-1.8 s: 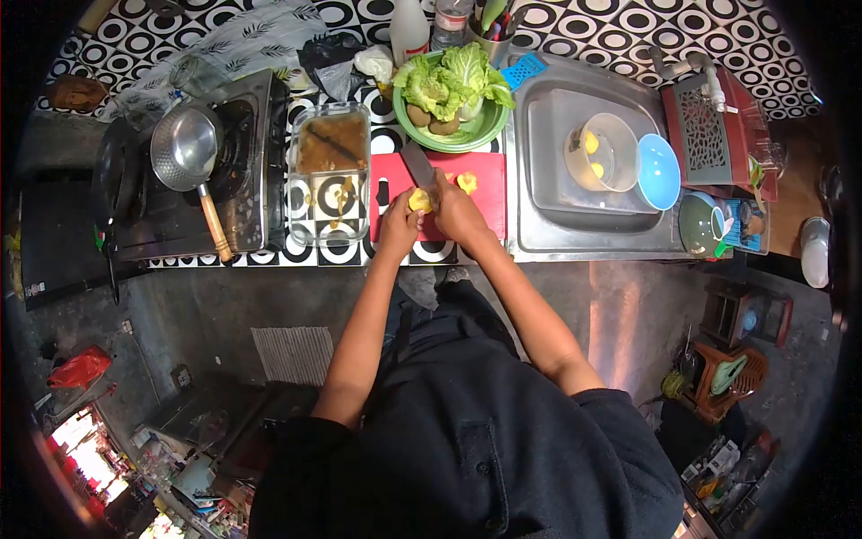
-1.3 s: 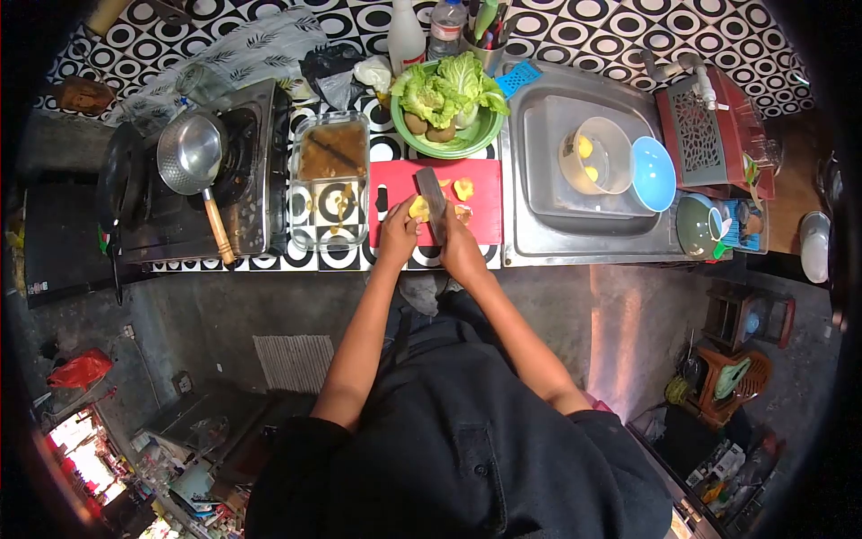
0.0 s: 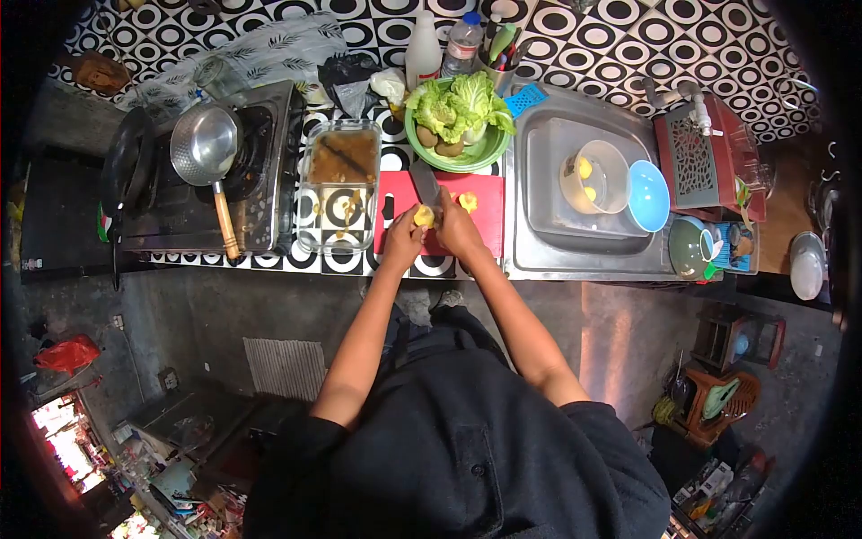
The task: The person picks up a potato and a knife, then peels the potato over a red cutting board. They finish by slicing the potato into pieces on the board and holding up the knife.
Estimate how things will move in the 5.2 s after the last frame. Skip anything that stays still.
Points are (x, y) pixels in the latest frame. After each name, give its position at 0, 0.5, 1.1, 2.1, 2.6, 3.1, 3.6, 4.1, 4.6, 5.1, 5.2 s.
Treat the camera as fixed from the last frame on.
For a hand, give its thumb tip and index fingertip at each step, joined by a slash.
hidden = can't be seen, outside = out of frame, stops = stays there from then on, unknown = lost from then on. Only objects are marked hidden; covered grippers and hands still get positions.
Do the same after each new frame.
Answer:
peeled yellow potato: (423, 217) (416, 233) (409, 238) (405, 226) (403, 235) stops
cleaver knife with blue handle: (427, 189) (424, 205) (447, 213) (446, 233) (423, 226) (418, 223) (412, 217) stops
left hand: (422, 226)/(417, 203) (402, 214)/(419, 217) (390, 218)/(409, 226) (405, 231)/(401, 214) (404, 245)/(397, 222) (403, 243)/(396, 218) (399, 245)/(394, 219) stops
right hand: (439, 221)/(444, 186) (442, 236)/(444, 203) (457, 243)/(463, 212) (458, 273)/(461, 240) (443, 261)/(442, 232) (441, 260)/(440, 225) (437, 260)/(434, 221) (430, 252)/(429, 215) (431, 247)/(426, 213) stops

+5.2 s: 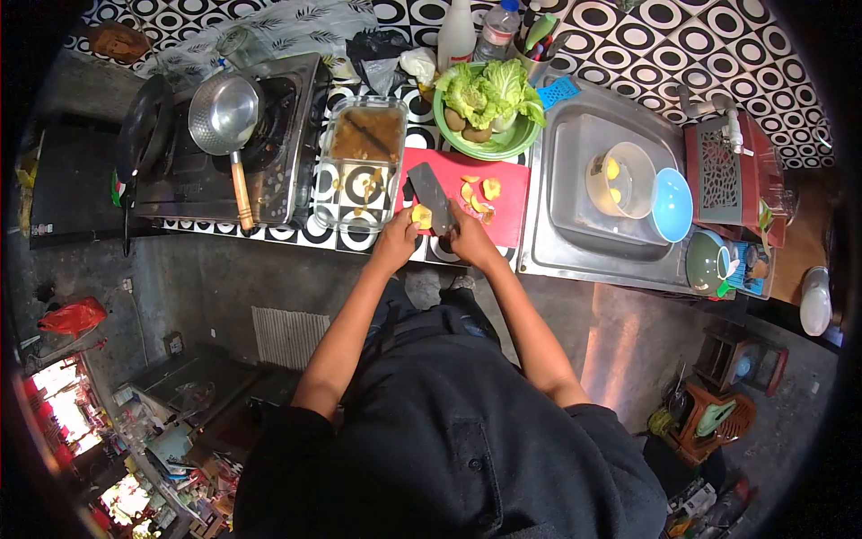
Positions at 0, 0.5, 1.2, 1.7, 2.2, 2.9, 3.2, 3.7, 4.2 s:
peeled yellow potato: (422, 217) (419, 218) (432, 214) (440, 220) stops
cleaver knife with blue handle: (431, 197) (429, 190) (450, 192) (455, 196) (446, 193) (458, 221) (457, 221) (447, 197) (447, 189)
left hand: (414, 223)/(415, 206) (413, 223)/(414, 213) (426, 216)/(430, 201) (437, 234)/(439, 199) (441, 232)/(436, 206) (441, 229)/(433, 205) (433, 228)/(432, 211) stops
right hand: (451, 231)/(451, 199) (447, 224)/(449, 193) (457, 232)/(470, 200) (468, 236)/(478, 202) (471, 232)/(469, 193) (482, 265)/(481, 226) (478, 264)/(478, 221) (467, 243)/(467, 199) (460, 223)/(463, 187)

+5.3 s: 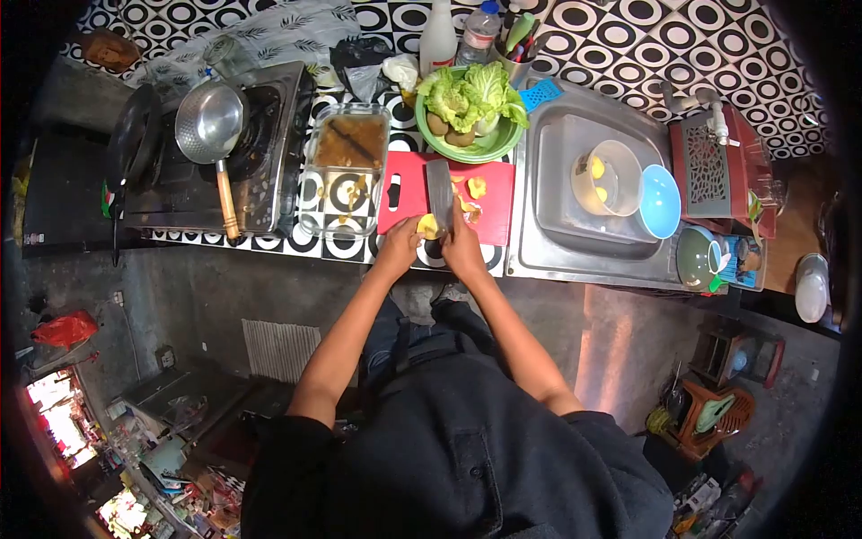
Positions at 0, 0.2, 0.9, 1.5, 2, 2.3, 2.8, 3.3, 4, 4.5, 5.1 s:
peeled yellow potato: (427, 226) (430, 224) (428, 222) (430, 226) (429, 228) (429, 228) (429, 227) (427, 228) (419, 234) (418, 213) (417, 211)
cleaver knife with blue handle: (440, 194) (444, 193) (443, 192) (449, 195) (454, 198) (458, 203) (457, 201) (453, 196) (427, 187) (427, 170) (427, 171)
left hand: (418, 233)/(423, 216) (421, 233)/(424, 217) (418, 220)/(423, 204) (423, 215)/(426, 215) (425, 217)/(420, 216) (425, 216)/(420, 215) (425, 216)/(420, 213) (421, 214)/(421, 219) (405, 225)/(418, 232) (405, 219)/(398, 210) (423, 223)/(407, 198)
right hand: (448, 234)/(459, 194) (447, 234)/(463, 197) (448, 228)/(462, 196) (449, 227)/(467, 204) (447, 231)/(467, 215) (445, 233)/(472, 219) (446, 231)/(469, 217) (444, 231)/(464, 212) (439, 225)/(448, 195) (438, 206)/(445, 181) (439, 206)/(444, 195)

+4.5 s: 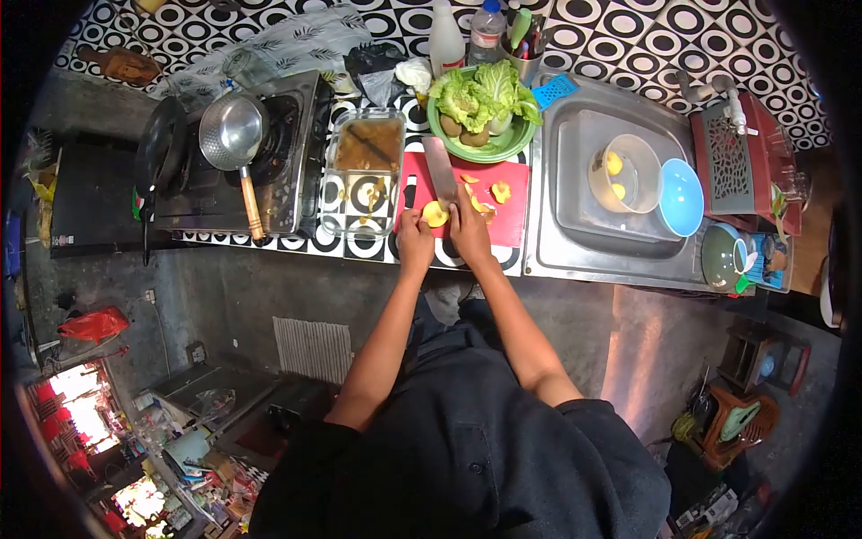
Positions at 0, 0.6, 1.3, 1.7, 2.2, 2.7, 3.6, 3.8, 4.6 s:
left hand: (423, 219)/(416, 210) (439, 223)/(423, 199) (432, 221)/(418, 198) (431, 220)/(419, 196) (430, 219)/(420, 196) (430, 221)/(421, 199) (431, 222)/(420, 198) (432, 222)/(421, 198) (449, 221)/(438, 202)
right hand: (453, 206)/(459, 181) (454, 206)/(459, 195) (447, 206)/(454, 201) (444, 206)/(451, 203) (440, 204)/(446, 202) (441, 205)/(448, 204) (443, 205)/(449, 204) (444, 204)/(449, 202) (456, 204)/(463, 204)

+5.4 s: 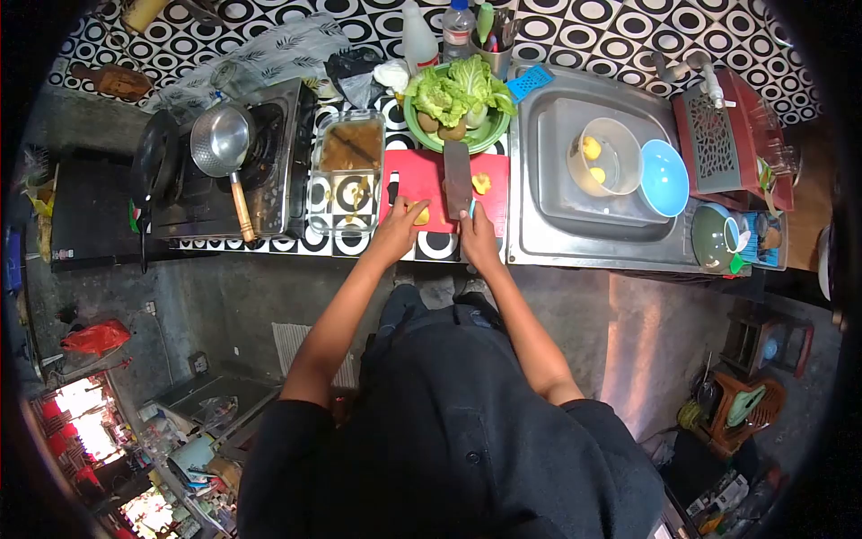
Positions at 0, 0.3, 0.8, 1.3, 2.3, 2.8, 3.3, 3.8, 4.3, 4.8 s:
peeled yellow potato: (420, 214) (424, 214) (418, 206) (419, 205) (417, 204) (412, 210) (418, 199) (418, 195) stops
cleaver knife with blue handle: (458, 179) (451, 185) (441, 172) (436, 170) (426, 168) (424, 174) (439, 165) (469, 173) (463, 178) (465, 180)
left hand: (415, 228)/(428, 199) (421, 229)/(425, 203) (425, 217)/(413, 193) (423, 215)/(417, 191) (417, 214)/(414, 192) (417, 211)/(408, 190) (425, 211)/(412, 189) (425, 207)/(418, 195) (426, 205)/(414, 198) (432, 203)/(413, 188)
right hand: (463, 212)/(465, 209) (455, 216)/(459, 212) (436, 206)/(441, 208) (434, 205)/(440, 206) (427, 204)/(433, 200) (421, 206)/(429, 198) (440, 198)/(447, 196) (472, 206)/(477, 204) (469, 211)/(475, 210) (476, 214)/(481, 210)

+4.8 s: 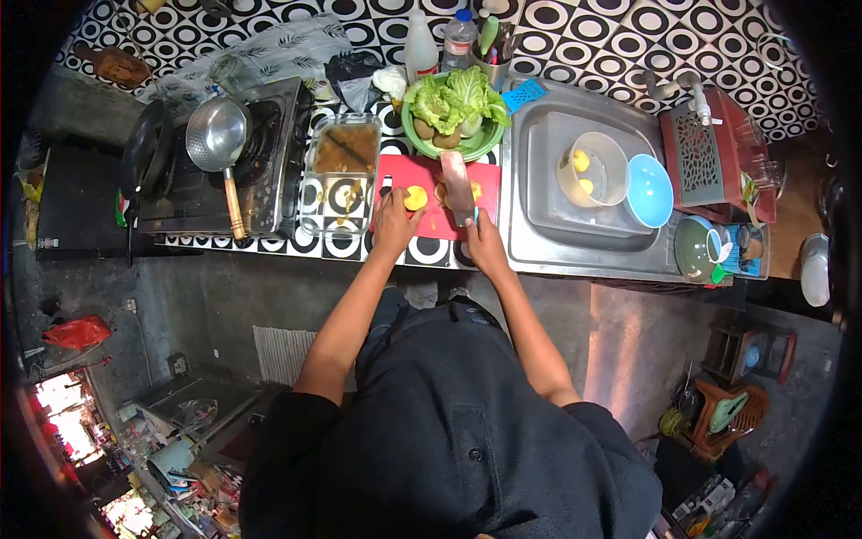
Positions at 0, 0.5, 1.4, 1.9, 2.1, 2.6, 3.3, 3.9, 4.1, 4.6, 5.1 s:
cleaver knife with blue handle: (458, 187) (481, 192) (460, 240) (471, 232) (462, 228) (437, 219) (435, 219) (430, 215) (426, 213) (426, 192) (427, 193)
left hand: (425, 209)/(406, 193) (436, 206)/(436, 181) (412, 221)/(404, 212) (419, 197)/(411, 185) (413, 195)/(409, 188) (407, 196)/(409, 177) (406, 202)/(417, 181) (409, 202)/(415, 180) (407, 204)/(418, 182) (405, 206)/(417, 183) (402, 216)/(410, 193)
right hand: (468, 220)/(473, 217) (489, 223)/(492, 218) (466, 275)/(470, 271) (485, 267)/(489, 260) (481, 261)/(482, 255) (458, 246)/(459, 224) (453, 253)/(456, 231) (436, 248)/(446, 230) (431, 248)/(441, 229) (428, 223)/(440, 204) (428, 228)/(441, 209)

